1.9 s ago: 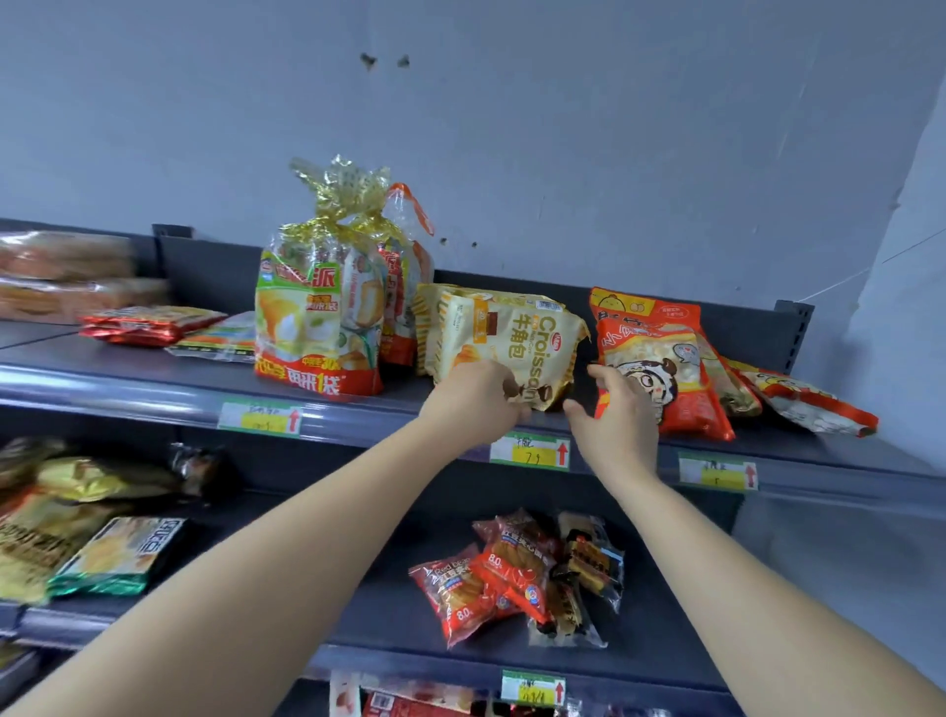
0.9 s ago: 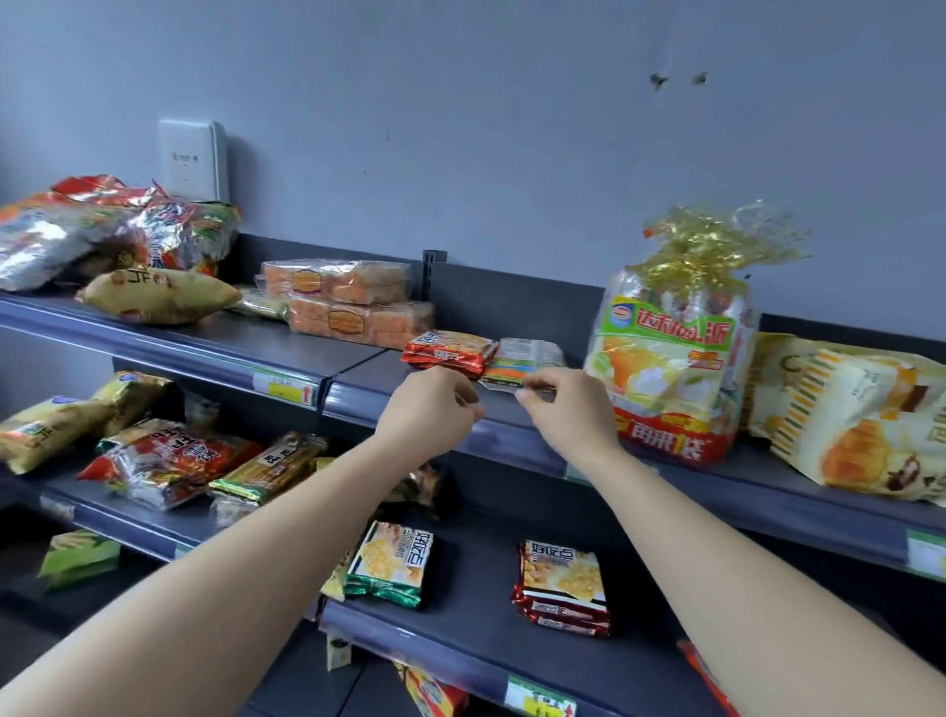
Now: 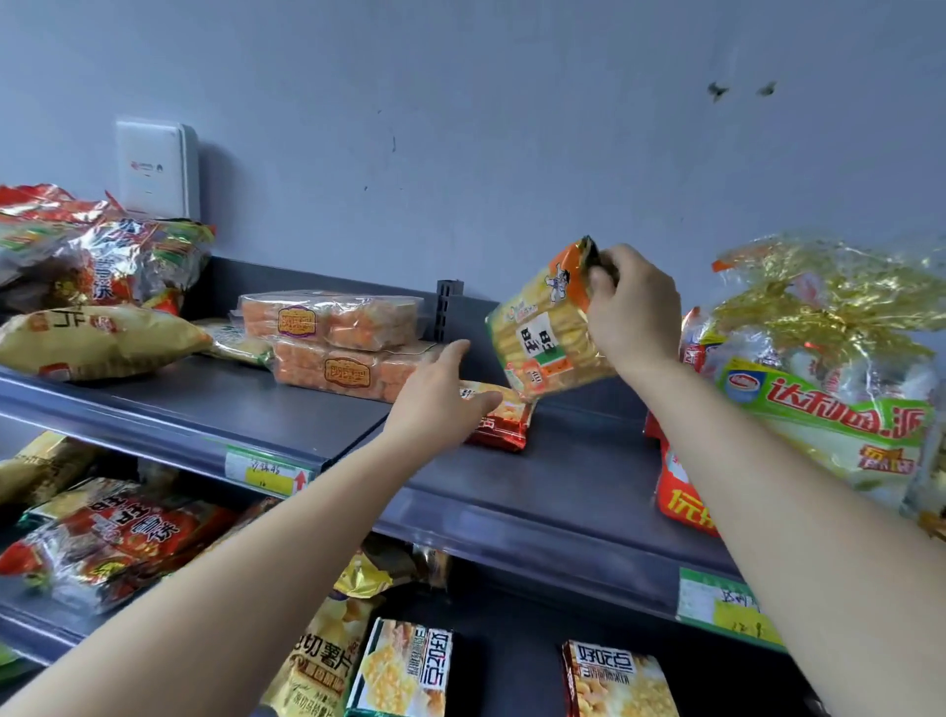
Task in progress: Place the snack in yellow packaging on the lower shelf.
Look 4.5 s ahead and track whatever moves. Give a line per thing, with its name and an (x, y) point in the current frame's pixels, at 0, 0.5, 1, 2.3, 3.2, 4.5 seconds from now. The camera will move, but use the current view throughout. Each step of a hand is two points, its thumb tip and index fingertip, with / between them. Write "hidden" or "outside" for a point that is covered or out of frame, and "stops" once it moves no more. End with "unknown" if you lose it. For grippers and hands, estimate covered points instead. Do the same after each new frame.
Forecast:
yellow rice cracker pack: (547, 328) (420, 319) (214, 337) (167, 554) (163, 534) (204, 573)
clear bread pack with purple label: (214, 619) (214, 619) (214, 619) hidden (223, 547) (243, 571)
left hand: (500, 391)/(466, 337) (378, 353)/(365, 327) (154, 360)/(174, 379) (133, 602)/(141, 584) (145, 540)/(152, 556) (199, 641)/(174, 586)
right hand: (602, 263)/(597, 267) (459, 208)/(460, 208) (236, 365)/(268, 326) (250, 585)/(269, 581) (252, 518)/(246, 532) (307, 518)/(307, 526)

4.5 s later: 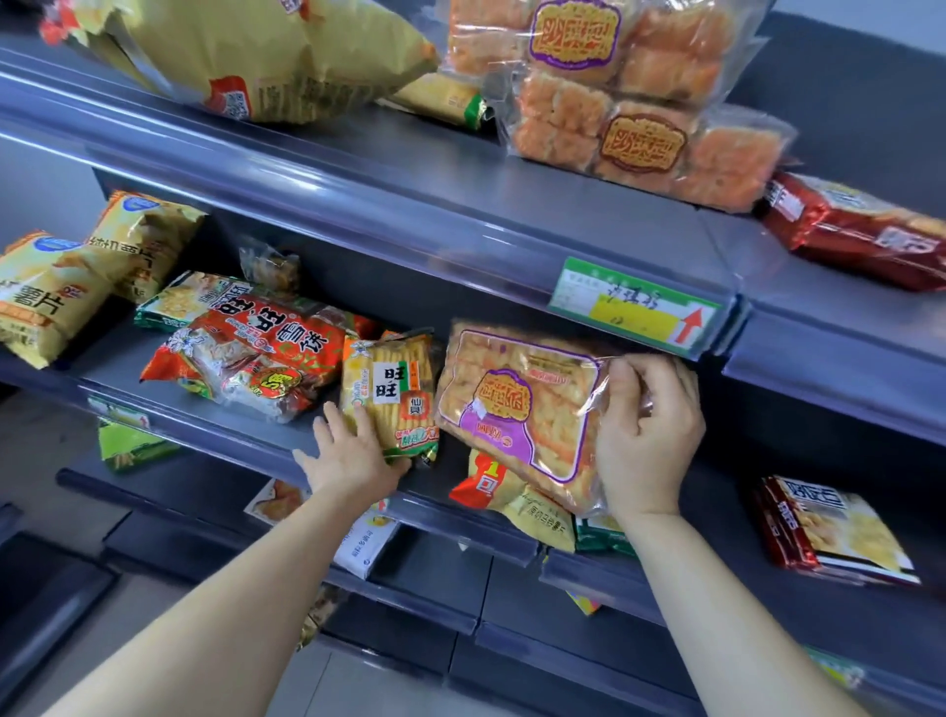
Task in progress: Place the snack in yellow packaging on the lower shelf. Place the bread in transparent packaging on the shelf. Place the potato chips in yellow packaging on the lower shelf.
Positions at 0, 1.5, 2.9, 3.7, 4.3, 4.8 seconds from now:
clear bread pack with purple label: (520, 414) outside (680, 100) (544, 77) stops
yellow potato chip bag: (244, 52) (244, 52) (153, 9) outside outside outside
right hand: (625, 362)/(610, 369) (863, 712)/(826, 310) outside (253, 60)/outside outside outside

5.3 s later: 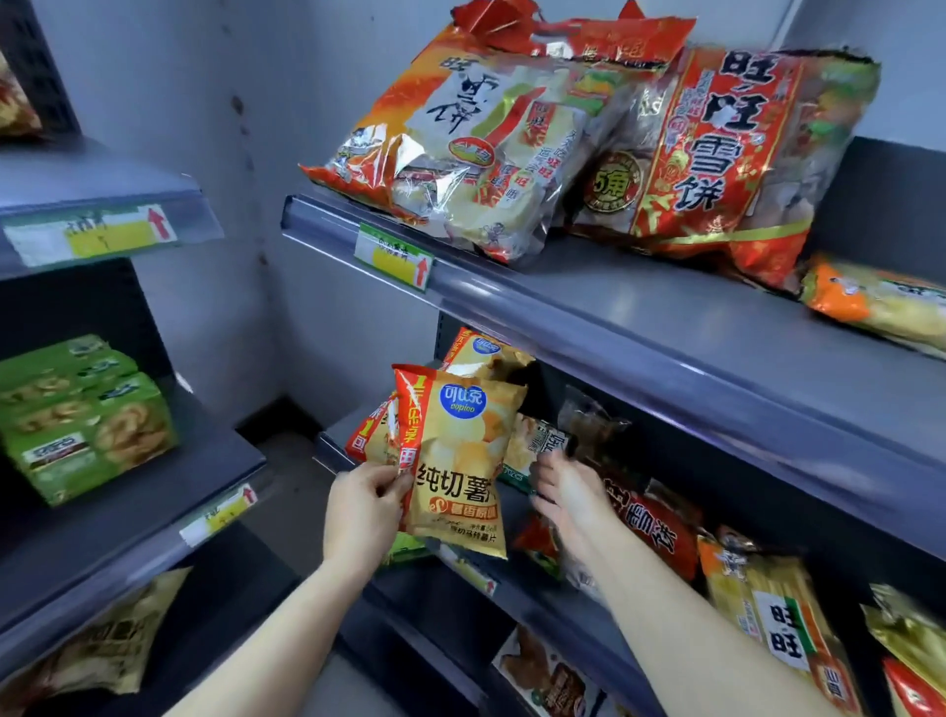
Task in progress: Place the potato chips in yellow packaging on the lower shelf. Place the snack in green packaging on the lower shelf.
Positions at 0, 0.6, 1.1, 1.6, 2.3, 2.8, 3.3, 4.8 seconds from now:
yellow potato chip bag: (455, 458) (485, 471) (485, 470) (504, 467) (493, 455) stops
green biscuit pack: (532, 451) (532, 451) (553, 403) (604, 425) (727, 578) outside outside outside
left hand: (410, 471)/(424, 482) (444, 463)/(444, 461) (436, 463)/(439, 466) (468, 454)/(467, 442) (660, 540)/(653, 559) outside outside outside
right hand: (548, 451)/(536, 457) (529, 473)/(517, 465) (565, 418)/(559, 437) (652, 420)/(655, 446) (818, 561)/(818, 604) outside outside outside

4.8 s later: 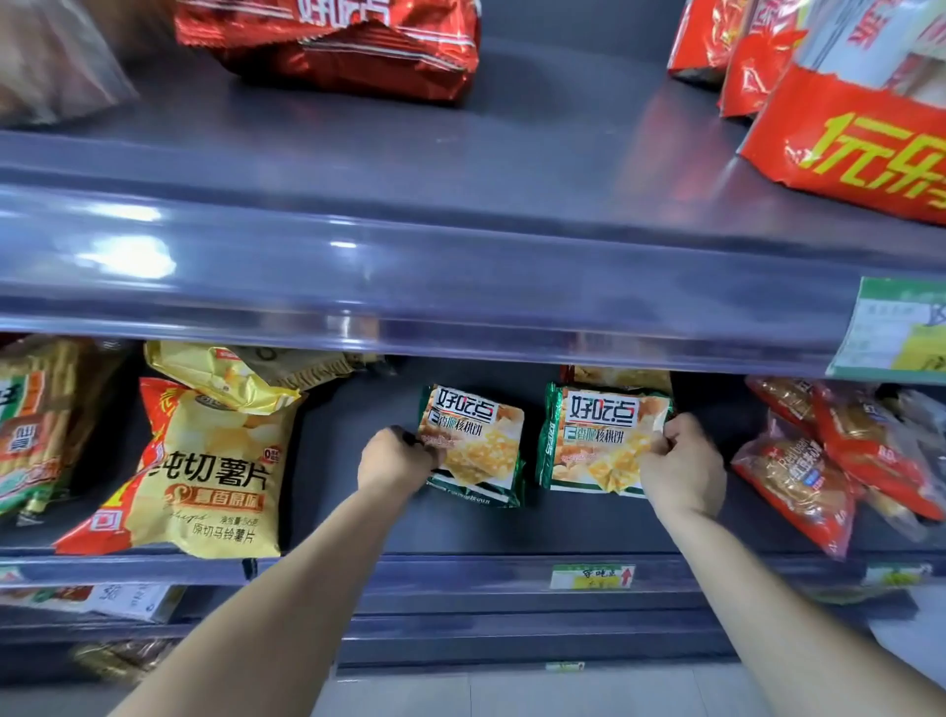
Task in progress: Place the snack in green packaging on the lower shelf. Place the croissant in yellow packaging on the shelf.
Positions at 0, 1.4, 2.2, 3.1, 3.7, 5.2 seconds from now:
green biscuit pack: (606, 441) (604, 423) (613, 420) stops
green biscuit pack: (473, 444) (589, 488) stops
yellow croissant bag: (244, 373) (244, 373) (240, 362) (264, 359) (208, 583) outside
left hand: (440, 450)/(426, 459) (550, 453)/(537, 422) (213, 406)/(226, 389) (124, 426)/(138, 398) outside unknown
right hand: (667, 445)/(662, 439) (648, 425)/(679, 402) (242, 409)/(288, 361) (339, 382)/(323, 369) (139, 668)/(265, 449) outside

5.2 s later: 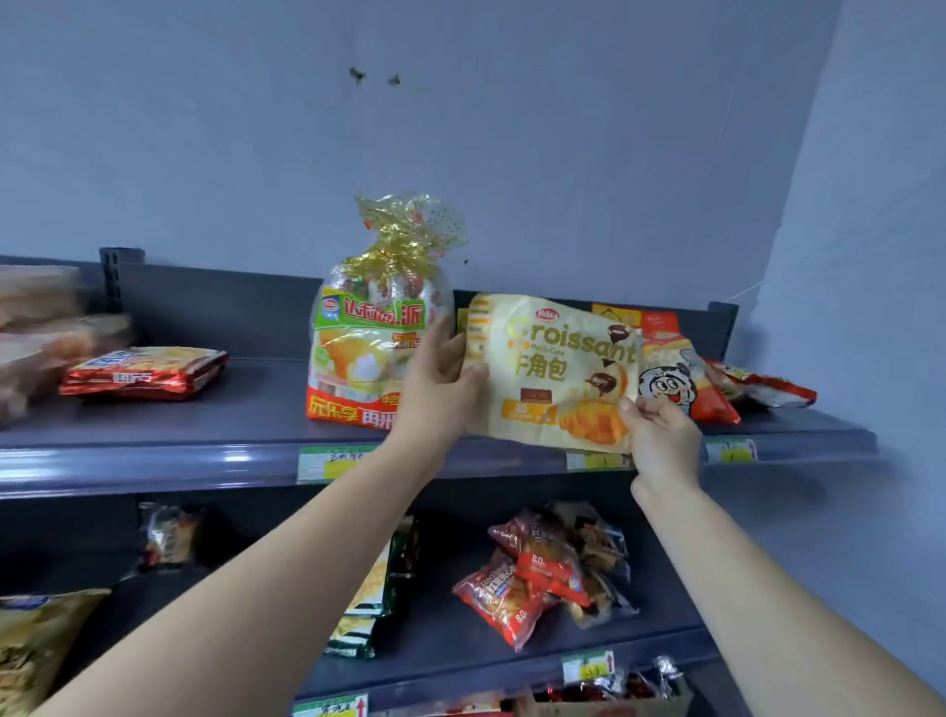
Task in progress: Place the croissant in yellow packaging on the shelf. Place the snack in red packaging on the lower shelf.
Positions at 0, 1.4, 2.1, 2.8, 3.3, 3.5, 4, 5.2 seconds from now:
red biscuit packs: (145, 371) (145, 371) (145, 371) (166, 380) (121, 358) (114, 425) (303, 584) (370, 527)
left hand: (483, 363)/(458, 310) (499, 429)/(497, 389) (182, 382)/(192, 364) (98, 357)/(85, 368) outside outside (154, 604)/(141, 531) (342, 575)/(336, 531)
right hand: (624, 396)/(629, 399) (578, 403)/(596, 388) (296, 373)/(291, 380) (175, 376)/(183, 377) (146, 365)/(195, 368) (151, 443)/(193, 411) (340, 618)/(349, 605) (394, 537)/(401, 535)

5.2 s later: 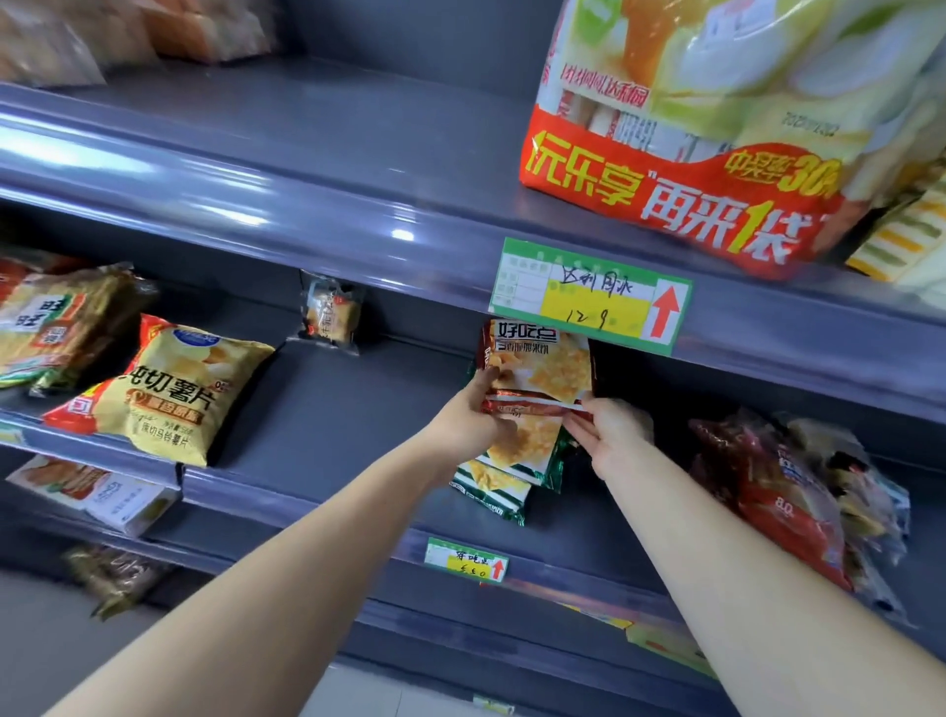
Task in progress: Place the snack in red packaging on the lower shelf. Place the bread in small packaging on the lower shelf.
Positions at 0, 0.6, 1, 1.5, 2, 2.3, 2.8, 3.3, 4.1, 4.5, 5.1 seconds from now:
red biscuit packs: (538, 370) (520, 359) (535, 359) stops
small clear-wrapped bread: (330, 313) (330, 313) (330, 313) (330, 313) (293, 301) (259, 309) (296, 377) (638, 471) (862, 492) (859, 488) outside
left hand: (505, 430)/(504, 370) (489, 398)/(481, 333) (314, 366)/(324, 336) (271, 361)/(284, 340) (278, 325)/(266, 331) (253, 286)/(257, 315) (289, 374)/(293, 364) (619, 516)/(604, 474) (799, 458)/(774, 453) (792, 483)/(773, 461) (551, 660)/(569, 649)
right hand: (575, 400)/(582, 397) (565, 356)/(571, 347) (351, 318)/(363, 320) (330, 355)/(358, 337) (304, 331)/(300, 336) (264, 353)/(265, 351) (365, 402)/(364, 392) (707, 490)/(699, 482) (867, 503)/(882, 482) (846, 494)/(864, 474) (615, 630)/(603, 586)

